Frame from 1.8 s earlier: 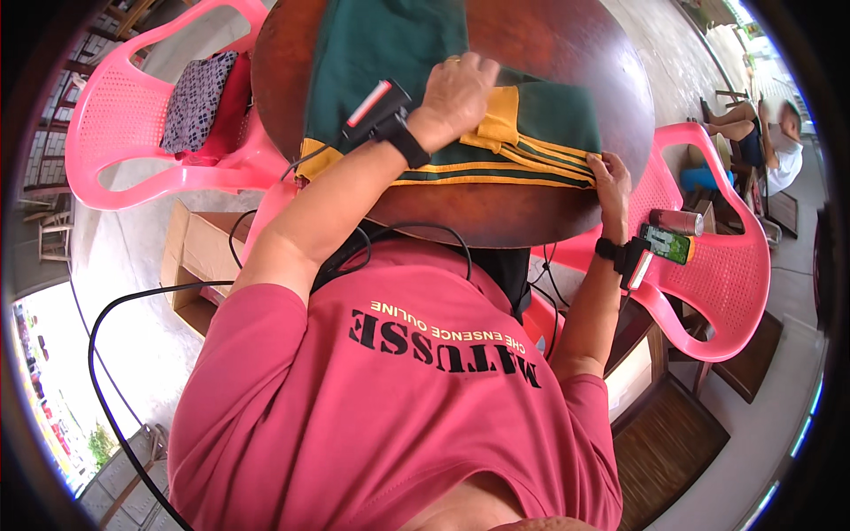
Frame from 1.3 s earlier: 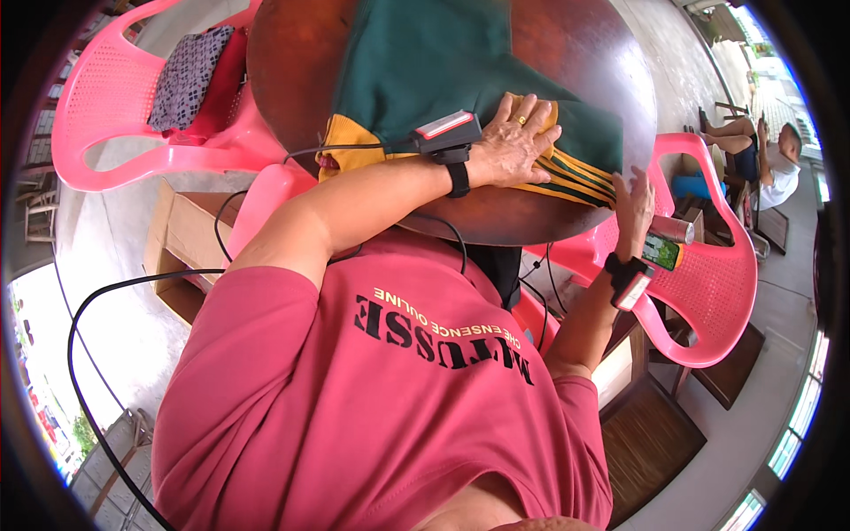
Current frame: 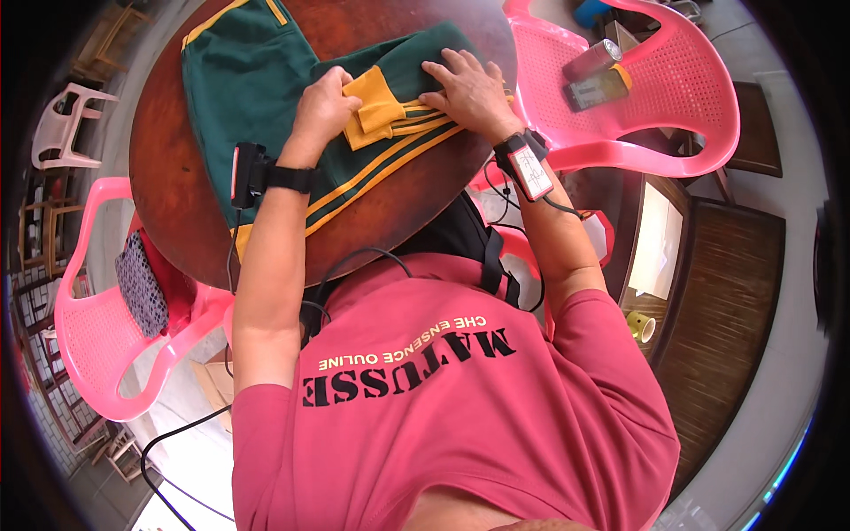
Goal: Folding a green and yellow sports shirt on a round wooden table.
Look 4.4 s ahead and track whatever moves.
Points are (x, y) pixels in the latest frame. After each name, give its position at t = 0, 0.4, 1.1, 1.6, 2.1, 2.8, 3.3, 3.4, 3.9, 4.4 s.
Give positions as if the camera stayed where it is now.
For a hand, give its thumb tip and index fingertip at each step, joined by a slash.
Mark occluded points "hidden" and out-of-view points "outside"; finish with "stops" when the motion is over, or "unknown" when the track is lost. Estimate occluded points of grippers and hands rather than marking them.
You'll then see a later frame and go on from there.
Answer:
green and yellow sports shirt: (295, 122) (292, 122) (293, 126) (324, 130) (306, 117) (277, 121) (270, 147) (267, 156) (281, 142) (276, 154)
left hand: (355, 95)/(347, 80) (409, 112)/(400, 75) (414, 126)/(402, 80) (284, 75)/(270, 62) (258, 87)/(234, 70) (360, 177)/(337, 111) (380, 223)/(363, 155) (384, 222)/(362, 155) (321, 168)/(333, 160) (337, 176)/(348, 157)
right hand: (423, 93)/(429, 59) (405, 74)/(401, 43) (422, 75)/(423, 43) (454, 86)/(455, 52) (436, 101)/(417, 73) (488, 138)/(446, 122) (463, 122)/(448, 97) (421, 92)/(399, 69) (219, 157)/(211, 151) (221, 185)/(217, 179)

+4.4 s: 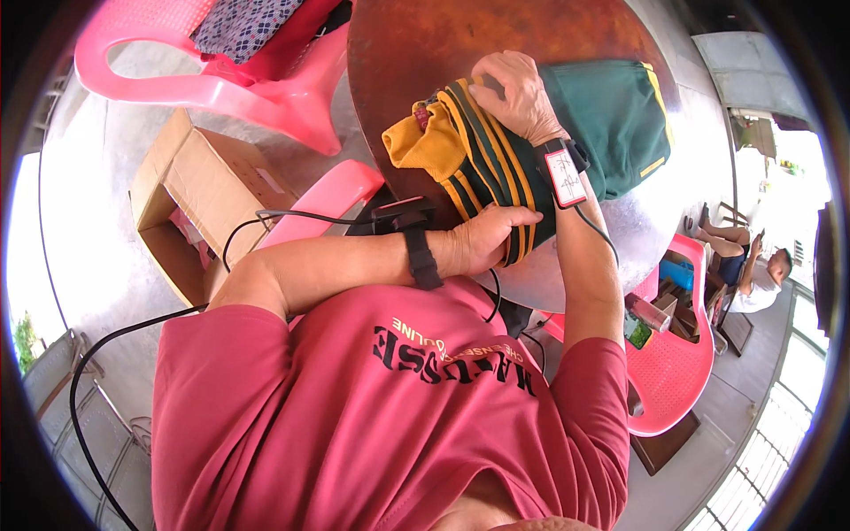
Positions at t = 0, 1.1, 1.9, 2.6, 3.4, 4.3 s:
green and yellow sports shirt: (534, 146) (553, 148) (558, 161) (562, 152) (557, 160) (559, 174)
left hand: (534, 214)/(545, 210) (516, 196)/(528, 199) (555, 137)/(570, 118) (536, 143)/(559, 118) (473, 122)/(520, 130) (491, 144)/(517, 133)
right hand: (475, 86)/(480, 78) (531, 187)/(560, 163) (553, 199)/(577, 168) (554, 200)/(576, 170) (576, 246)/(576, 208) (567, 256)/(576, 232)

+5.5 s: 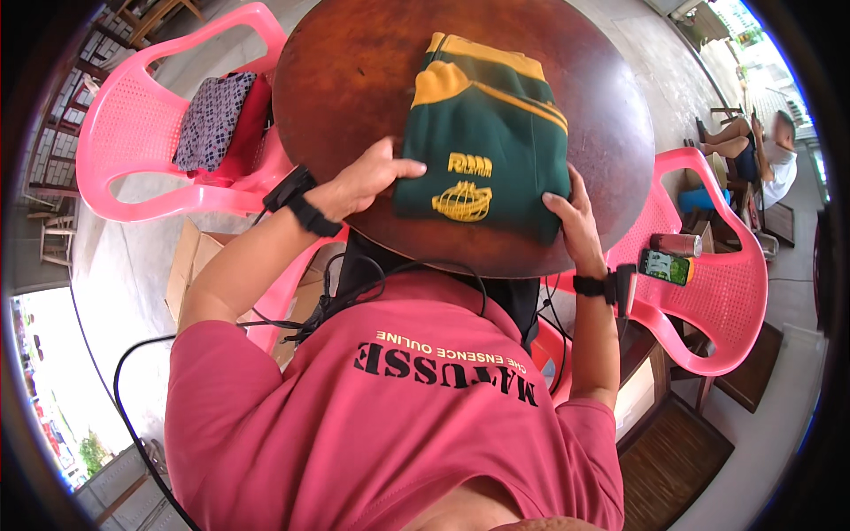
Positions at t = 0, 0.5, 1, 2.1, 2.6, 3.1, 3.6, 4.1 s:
green and yellow sports shirt: (483, 143) (487, 141) (506, 93) (489, 112) (485, 116) (484, 119) (483, 144) (482, 149)
left hand: (425, 168)/(424, 151) (440, 121)/(427, 113) (458, 35)/(449, 30) (438, 106)/(413, 81) (479, 161)/(477, 112) (463, 160)/(474, 113) (445, 150)/(448, 107) (451, 180)/(437, 126)
right hand: (548, 192)/(558, 161) (550, 162)/(555, 149) (580, 94)/(583, 82) (542, 99)/(557, 92) (498, 80)/(504, 51) (506, 86)/(517, 66) (516, 204)/(541, 166) (516, 118)/(526, 92)

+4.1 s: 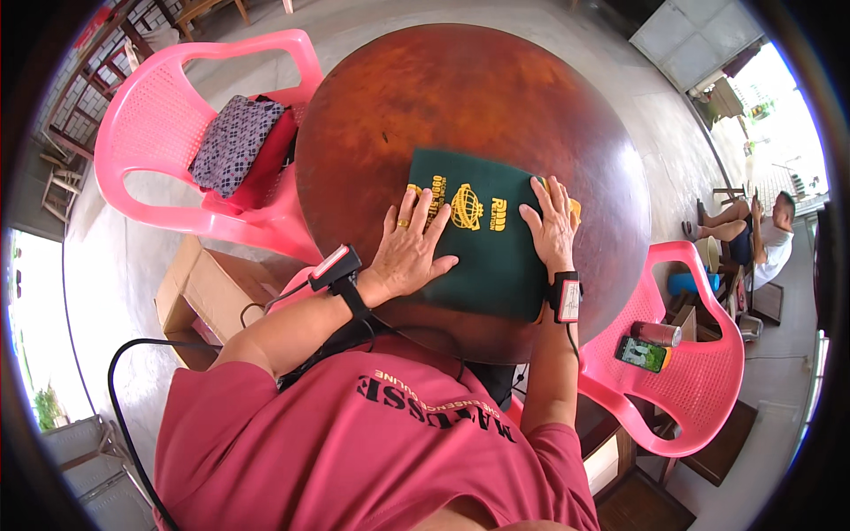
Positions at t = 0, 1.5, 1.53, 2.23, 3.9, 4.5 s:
left hand: (450, 260)/(445, 207) (435, 156)/(446, 141) (433, 157)/(443, 142) (461, 288)/(478, 241) (424, 153)/(425, 157) (441, 166)/(444, 170)

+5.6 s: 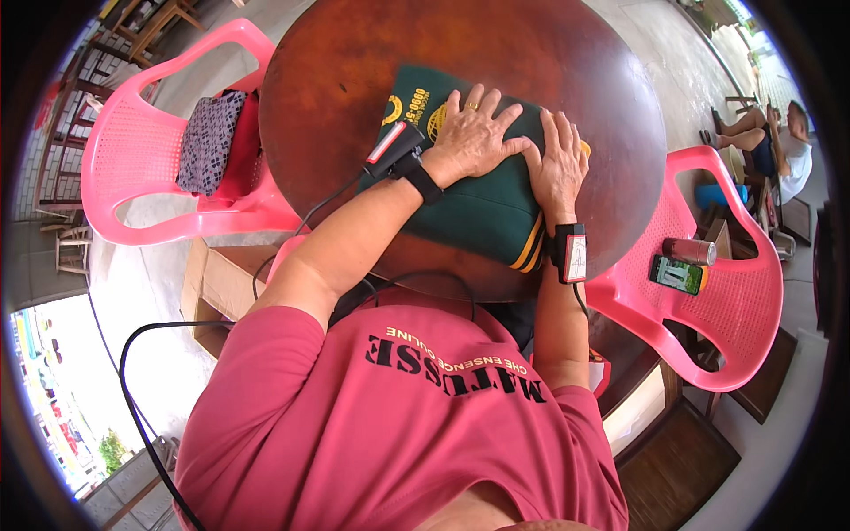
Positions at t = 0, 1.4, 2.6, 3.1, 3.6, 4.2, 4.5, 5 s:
green and yellow sports shirt: (473, 167) (468, 127) (452, 156) (458, 148) (454, 158) (453, 156) (453, 175) (447, 163)
left hand: (527, 144)/(517, 105) (482, 186)/(479, 158) (427, 165)/(428, 117) (417, 133)/(416, 90) (414, 161)/(386, 106) (409, 163)/(386, 111) (409, 176)/(394, 120) (437, 153)/(412, 97)
right hand: (522, 139)/(546, 112) (481, 95)/(501, 70) (471, 147)/(479, 111) (473, 153)/(505, 128) (391, 124)/(401, 90) (386, 114)/(402, 94) (399, 128)/(413, 102) (502, 117)/(523, 94)

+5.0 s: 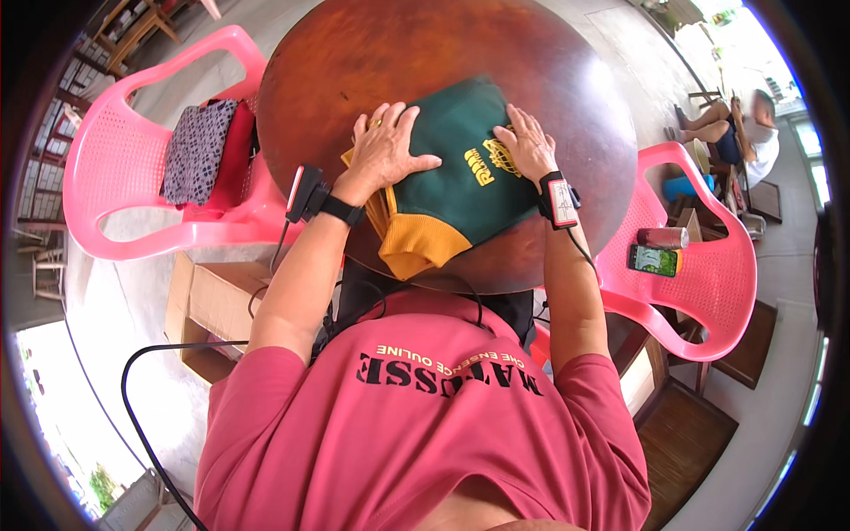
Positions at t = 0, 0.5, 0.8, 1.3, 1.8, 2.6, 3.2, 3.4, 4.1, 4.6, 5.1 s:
green and yellow sports shirt: (444, 173) (451, 179) (446, 176) (451, 180) (444, 173) (466, 166) (455, 140) (437, 141) (436, 139) (444, 132) (478, 163)
left hand: (437, 163)/(411, 109) (441, 159)/(417, 111) (392, 116)/(381, 108) (396, 122)/(379, 128) (402, 100)/(396, 108) (427, 92)/(454, 97) (436, 155)/(430, 148) (402, 140)/(403, 129) (380, 120)/(382, 121) (413, 124)/(388, 91) (440, 152)/(420, 132)
right hand: (494, 129)/(511, 106) (508, 138)/(523, 113) (466, 121)/(476, 87) (449, 119)/(457, 89) (416, 158)/(438, 109) (475, 137)/(486, 100) (537, 101)/(536, 74) (540, 99)/(541, 73) (560, 104)/(568, 83) (538, 113)/(543, 94) (579, 135)/(579, 115)

